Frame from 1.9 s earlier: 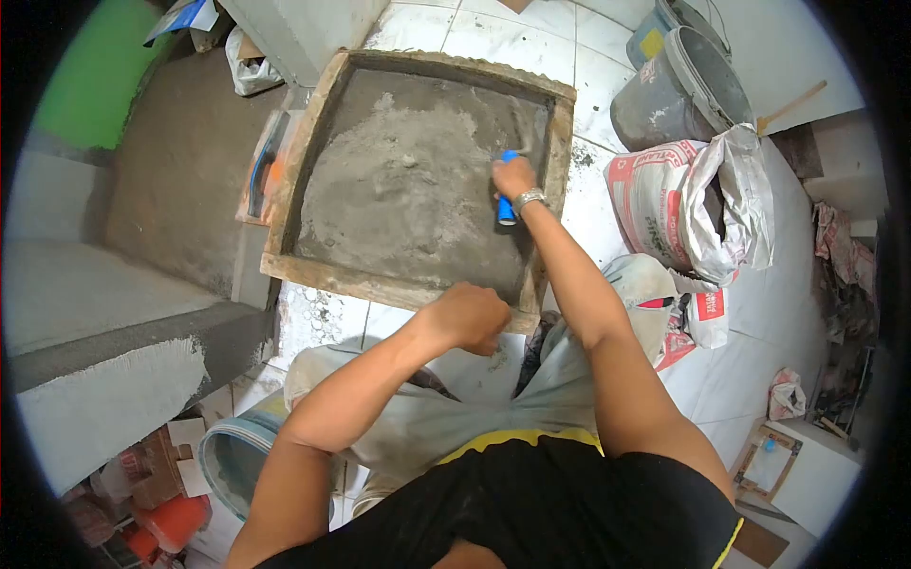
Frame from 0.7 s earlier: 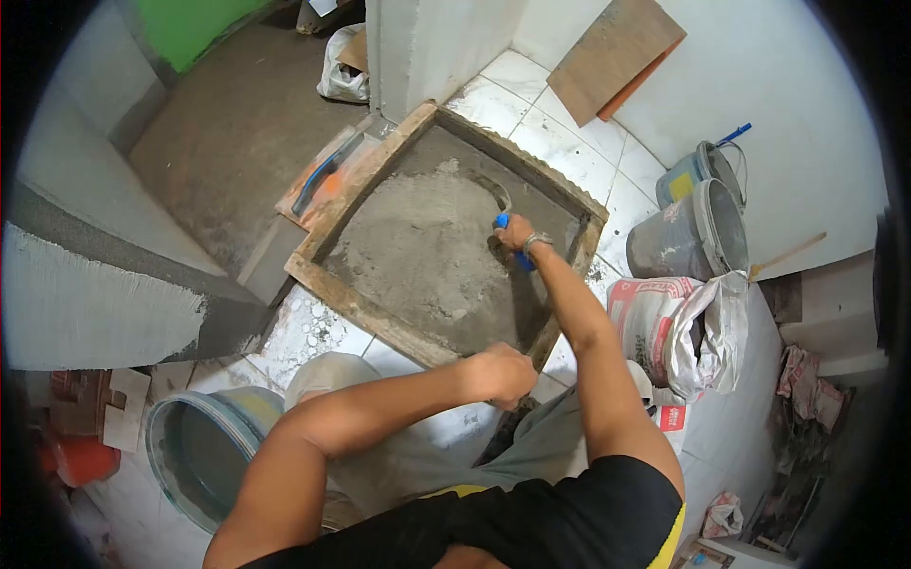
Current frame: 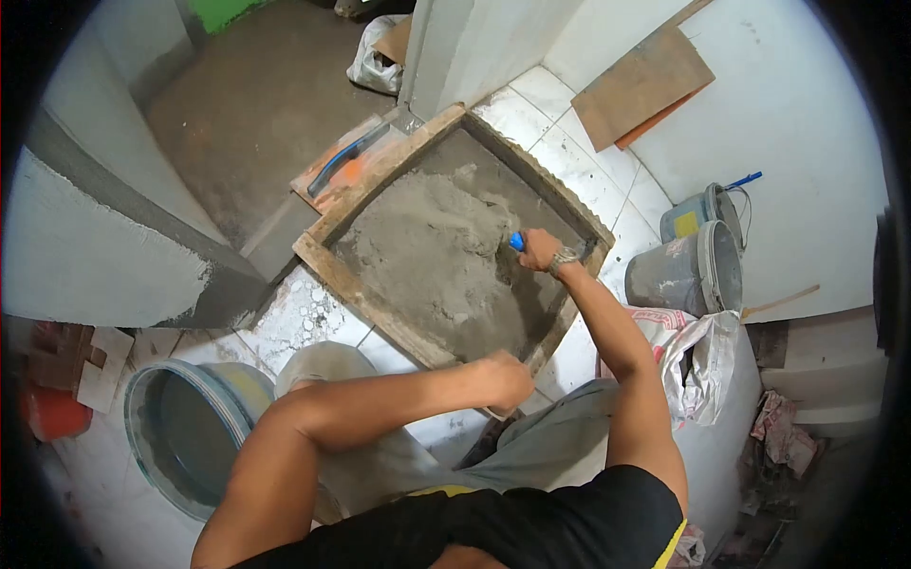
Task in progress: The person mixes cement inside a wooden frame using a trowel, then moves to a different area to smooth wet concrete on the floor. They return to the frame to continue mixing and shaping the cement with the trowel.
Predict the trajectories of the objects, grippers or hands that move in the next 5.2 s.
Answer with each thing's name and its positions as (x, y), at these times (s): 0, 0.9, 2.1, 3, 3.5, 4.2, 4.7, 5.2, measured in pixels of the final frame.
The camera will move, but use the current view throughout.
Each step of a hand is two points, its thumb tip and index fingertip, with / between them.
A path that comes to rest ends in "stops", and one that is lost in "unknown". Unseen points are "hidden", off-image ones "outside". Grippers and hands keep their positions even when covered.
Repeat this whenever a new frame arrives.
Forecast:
blue-handled trowel: (510, 239) (506, 244) (525, 236) (502, 301) (508, 264) (485, 306) (513, 264) (478, 300)
left hand: (498, 401)/(501, 395) (501, 401)/(504, 394) (496, 407)/(501, 399) (497, 423)/(499, 417) (501, 413)/(503, 406) (487, 443)/(489, 435) (490, 430)/(494, 421) (484, 437)/(489, 429)
right hand: (521, 256)/(526, 250) (523, 268)/(531, 260) (539, 248)/(543, 241) (497, 306)/(499, 313) (507, 283)/(518, 285) (474, 311)/(479, 315) (501, 285)/(512, 281) (468, 306)/(476, 315)

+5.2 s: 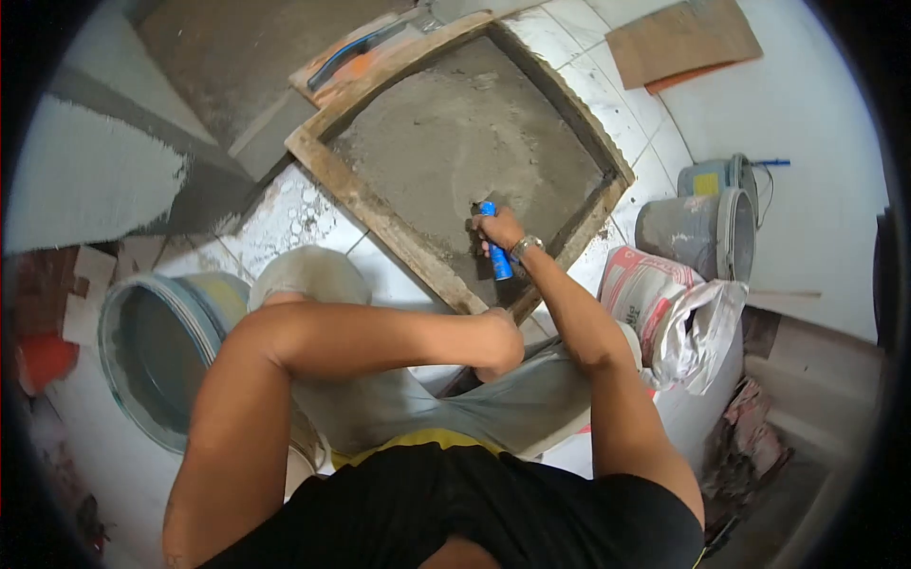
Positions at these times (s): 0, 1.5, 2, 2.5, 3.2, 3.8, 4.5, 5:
blue-handled trowel: (485, 212) (496, 167) (519, 224) (509, 168) (539, 169) (497, 169) (500, 151) (503, 146)
left hand: (479, 366)/(484, 357) (490, 350)/(495, 341) (495, 360)/(504, 351) (486, 344)/(492, 333) (487, 335)/(490, 327) (492, 322)/(490, 317) (586, 211)/(594, 204) (569, 194)/(564, 191)
right hand: (474, 217)/(482, 228) (490, 169)/(501, 174) (537, 238)/(552, 227) (509, 161)/(510, 179) (532, 171)/(524, 181) (498, 180)/(501, 196) (505, 172)/(493, 195) (509, 169)/(495, 190)

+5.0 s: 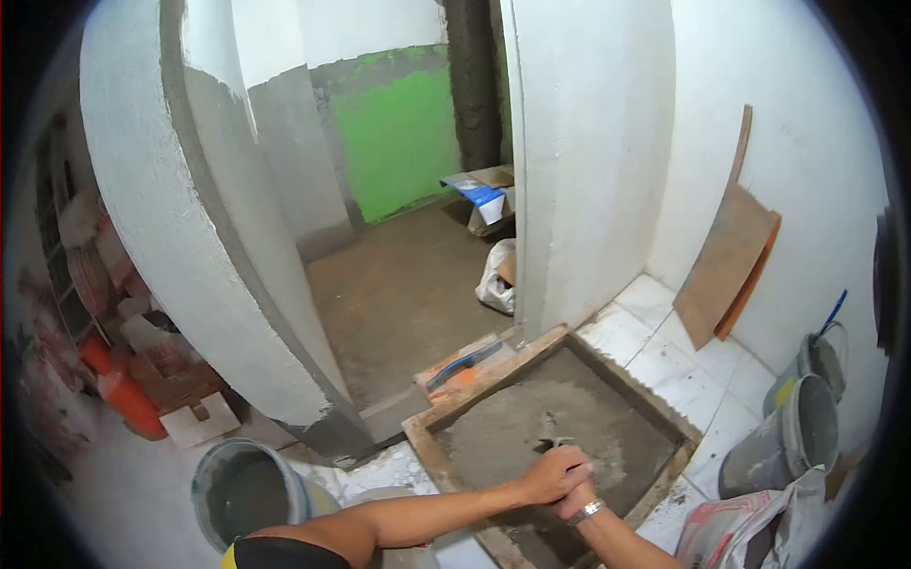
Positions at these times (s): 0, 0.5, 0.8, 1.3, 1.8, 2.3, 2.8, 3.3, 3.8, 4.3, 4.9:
blue-handled trowel: (552, 442) (538, 453) (533, 452) stops
left hand: (586, 471)/(587, 469) (585, 468)/(593, 463) (579, 456)/(588, 452) (576, 446)/(585, 442) (581, 456)/(587, 447) stops
right hand: (557, 459)/(545, 476) (564, 455)/(549, 471) (563, 450)/(546, 465) (546, 478)/(550, 460) (544, 477)/(551, 462) (547, 472)/(554, 450) (547, 477)/(552, 455) stops

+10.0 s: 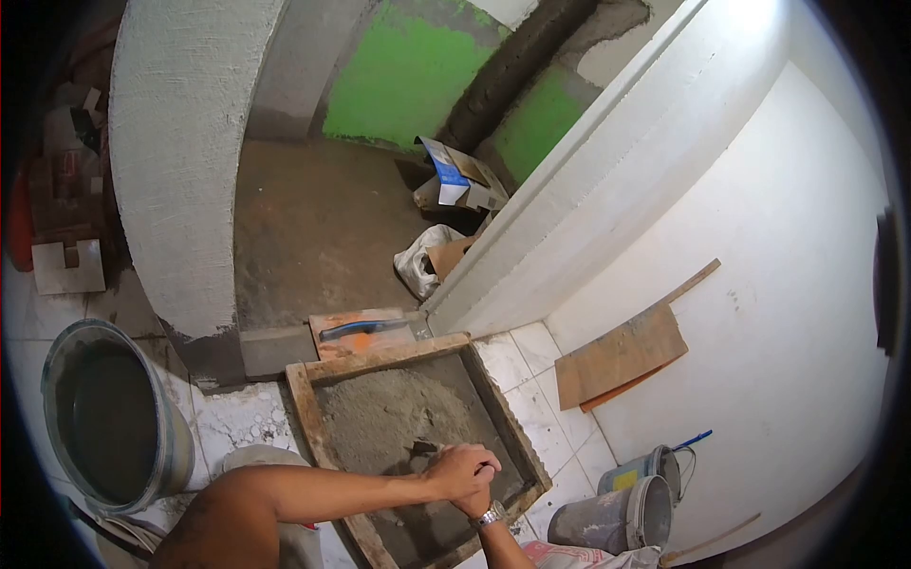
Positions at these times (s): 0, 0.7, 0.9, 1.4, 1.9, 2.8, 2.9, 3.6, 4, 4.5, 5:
blue-handled trowel: (426, 448) (426, 449) (426, 450) hidden hidden hidden hidden hidden hidden hidden (451, 478)
left hand: (491, 470)/(493, 467) (490, 470)/(494, 466) (491, 470)/(494, 466) (491, 469)/(497, 463) (495, 470)/(502, 461) (493, 469)/(496, 465) (495, 468)/(498, 466) (492, 472)/(499, 466) (490, 471)/(494, 469) (492, 466)/(501, 462) (484, 543)/(505, 541)
right hand: (439, 483)/(452, 462) (440, 479)/(449, 466) (440, 477)/(450, 465) (440, 476)/(450, 465) (435, 478)/(444, 467) (431, 478)/(441, 454) (435, 479)/(445, 458) (436, 480)/(445, 470) (435, 479)/(443, 469) (440, 478)/(447, 461) (454, 493)/(454, 492)

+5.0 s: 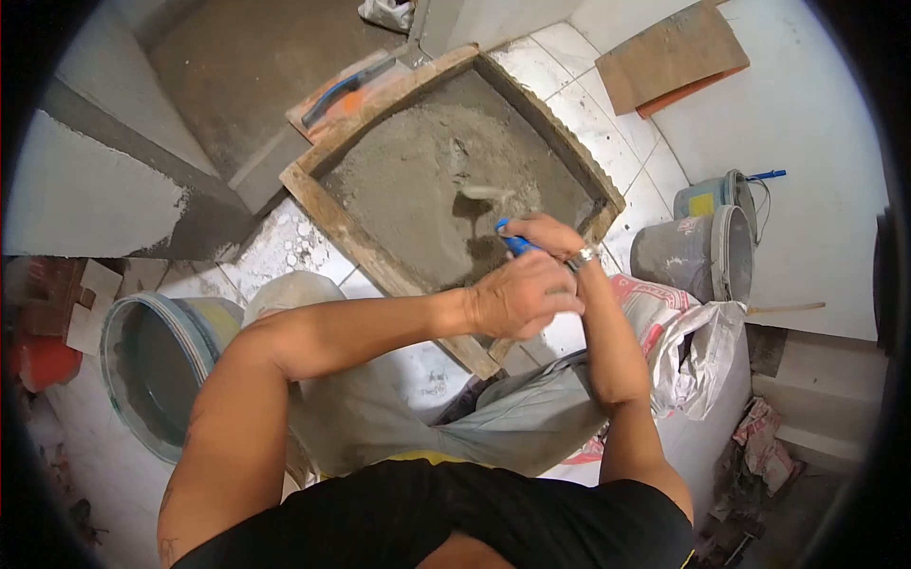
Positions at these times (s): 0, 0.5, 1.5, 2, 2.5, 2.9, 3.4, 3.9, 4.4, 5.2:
blue-handled trowel: (498, 216) (502, 247) (474, 217) (497, 186) (533, 273) (500, 254) (521, 258) (509, 221) (518, 286) (464, 255)
left hand: (551, 306)/(575, 302) (507, 355)/(512, 350) (485, 372)/(492, 366) (461, 372)/(467, 363) (465, 396)/(470, 388) (464, 386)/(471, 377) (468, 384)/(474, 376) (463, 379)/(472, 370) (470, 388)/(474, 383) (466, 388)/(473, 381)
right hand: (506, 236)/(508, 234) (526, 264)/(538, 250) (487, 232)/(500, 225) (503, 190)/(509, 202) (561, 264)/(547, 247) (529, 261)/(522, 239) (544, 261)/(548, 254) (519, 235)/(527, 227) (546, 276)/(539, 262) (483, 263)/(480, 239)

